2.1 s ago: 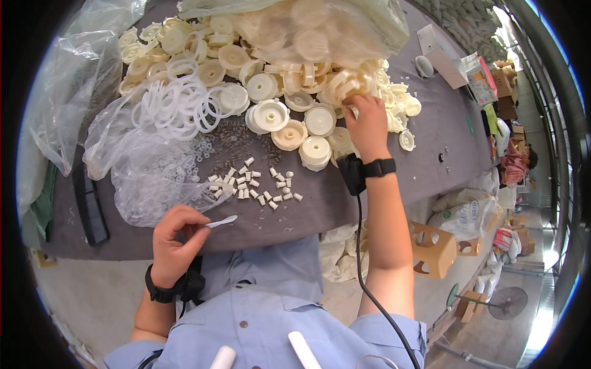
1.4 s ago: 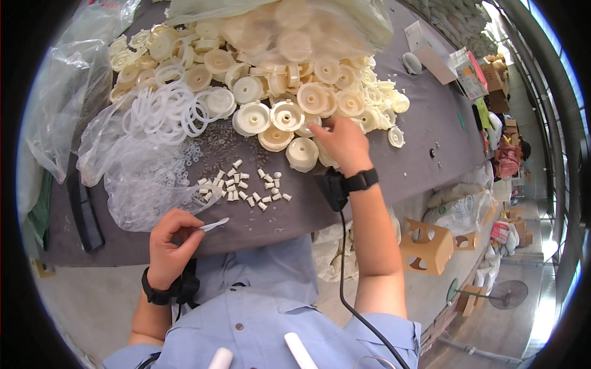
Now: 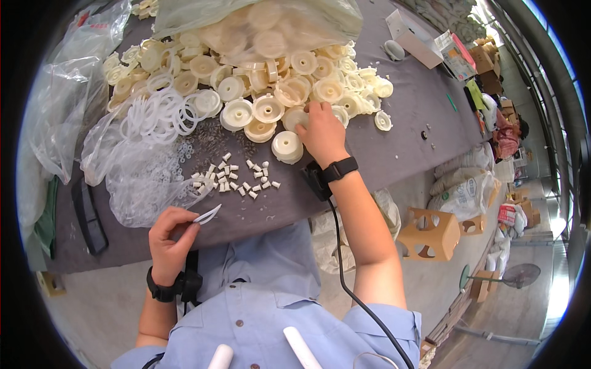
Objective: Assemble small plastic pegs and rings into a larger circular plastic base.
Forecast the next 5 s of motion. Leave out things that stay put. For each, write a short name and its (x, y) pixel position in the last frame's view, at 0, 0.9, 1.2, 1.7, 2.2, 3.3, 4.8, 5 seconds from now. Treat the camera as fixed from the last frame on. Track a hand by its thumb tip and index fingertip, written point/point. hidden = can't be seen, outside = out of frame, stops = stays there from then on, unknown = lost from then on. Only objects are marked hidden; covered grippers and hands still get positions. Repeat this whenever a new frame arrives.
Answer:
translucent white ring: (208, 215) (231, 177) (228, 182) (230, 197) (227, 225) (247, 232) hidden hidden
cream circular plastic base: (296, 119) (232, 175) (230, 180) (229, 201) (226, 224) (247, 229) hidden hidden
left hand: (195, 228)/(195, 219) (210, 189)/(216, 183) (209, 194)/(209, 190) (203, 197)/(210, 194) (208, 195)/(212, 192) (228, 212)/(240, 215) (246, 190)/(250, 189) (244, 199)/(246, 195)
right hand: (302, 127)/(311, 112) (250, 171)/(243, 175) (248, 183)/(235, 180) (249, 202)/(236, 202) (241, 201)/(229, 217) (264, 216)/(256, 220) (350, 91)/(352, 89) (355, 80)/(358, 81)

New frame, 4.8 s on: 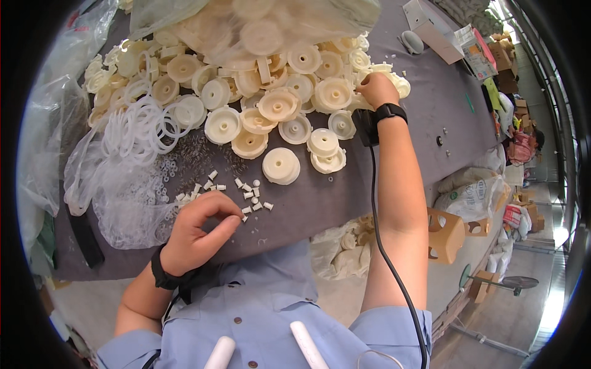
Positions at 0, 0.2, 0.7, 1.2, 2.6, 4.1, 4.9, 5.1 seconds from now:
cream circular plastic base: hidden (378, 73) (267, 199) (231, 216) (225, 234) (320, 235) hidden hidden
translucent white ring: hidden hidden hidden hidden (224, 232) (319, 235) hidden hidden
beige circular plastic base: (295, 128) (295, 128) (295, 128) (295, 128) (295, 128) (295, 128) (294, 127) (313, 141)
translucent white ring: hidden hidden hidden hidden hidden hidden (159, 138) (166, 129)
left hand: (231, 222)/(236, 221) (230, 228)/(232, 224) (145, 207)/(143, 201) (175, 142)/(173, 135) (201, 223)/(205, 220) (245, 246)/(246, 216) (166, 166)/(167, 158) (160, 149)/(160, 142)
right hand: (360, 88)/(363, 85) (367, 77)/(370, 77) (286, 198)/(281, 194) (251, 213)/(241, 210) (232, 250)/(228, 235) (338, 238)/(333, 227) (303, 137)/(303, 130) (319, 140)/(320, 140)

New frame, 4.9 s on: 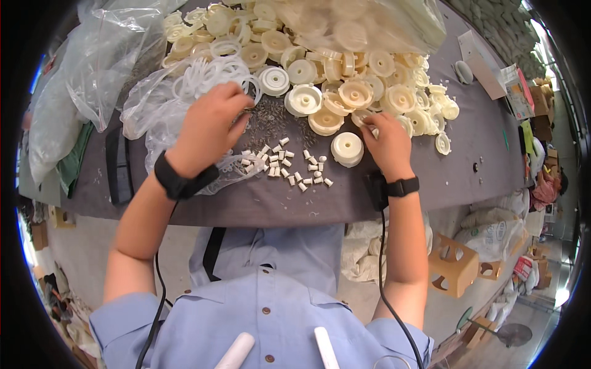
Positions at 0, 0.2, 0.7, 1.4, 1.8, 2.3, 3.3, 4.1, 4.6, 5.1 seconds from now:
beige circular plastic base: (364, 118) (380, 132) (290, 160) (278, 187) (280, 186) (276, 190) hidden hidden hidden hidden
translucent white ring: (246, 90) (249, 88) (276, 155) (279, 184) (282, 183) (274, 184) hidden hidden hidden hidden
left hand: (244, 118)/(248, 110) (236, 105)/(239, 98) (253, 166)/(261, 153) (256, 201)/(265, 193) (258, 208)/(265, 197) (254, 196)/(264, 177) (278, 205)/(288, 195) (244, 172)/(248, 157) (293, 149)/(300, 140) (268, 156)/(276, 148)
right hand: (367, 130)/(369, 125) (383, 134)/(383, 135) (303, 169)/(295, 166) (284, 194)/(279, 181) (278, 199)/(280, 183) (285, 205)/(277, 190) (390, 235)/(382, 238) (336, 160)/(347, 140) (330, 179)/(337, 167) (320, 186)/(327, 174)

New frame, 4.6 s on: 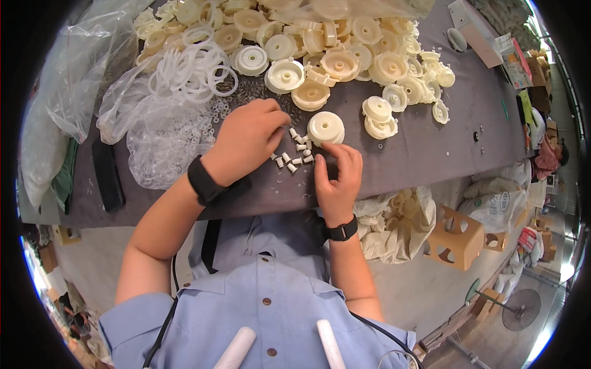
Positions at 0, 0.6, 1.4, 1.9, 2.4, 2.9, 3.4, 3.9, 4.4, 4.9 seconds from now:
small white plastic peg: (319, 161) (319, 161) (316, 167) (317, 166) (318, 164) (317, 168) (310, 169) (311, 168) (307, 174) (316, 176)
small metal spring: hidden hidden hidden hidden hidden hidden hidden hidden (293, 167) (306, 170)
left hand: (277, 130)/(283, 119) (252, 140)/(259, 131) (217, 147)/(217, 142) (223, 135)/(221, 130) (222, 136)/(223, 127) (252, 121)/(258, 112) (261, 118)/(265, 110) (272, 132)/(277, 121) (288, 171)/(288, 162) (298, 176)/(307, 163)
right hand: (320, 158)/(327, 144) (311, 165)/(317, 152) (320, 173)/(322, 164) (324, 169)/(324, 162) (322, 169)/(323, 163) (325, 171)/(323, 162) (317, 171)/(314, 163) (317, 169)/(314, 161) (314, 173)/(308, 164) (318, 175)/(312, 167)

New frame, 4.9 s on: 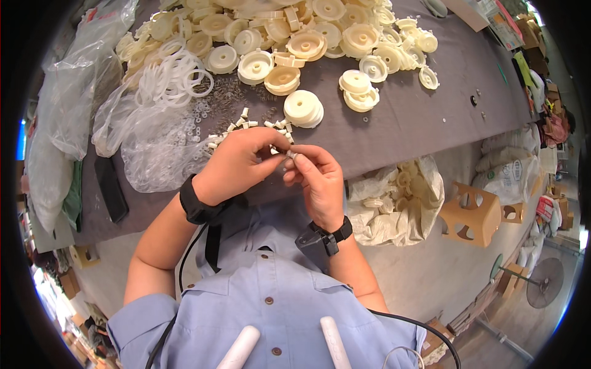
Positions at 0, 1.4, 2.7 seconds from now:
ivory circular plastic base: (302, 107) (268, 157) (274, 169)
small white plastic peg: (292, 155) (273, 168) (274, 169)
small metal spring: (287, 153) (269, 162) hidden
left hand: (280, 160)/(287, 146) (247, 177)/(254, 141) (205, 114)/(202, 112)
right hand: (300, 156)/(294, 149) (278, 169)/(290, 147) (273, 170)/(270, 157)

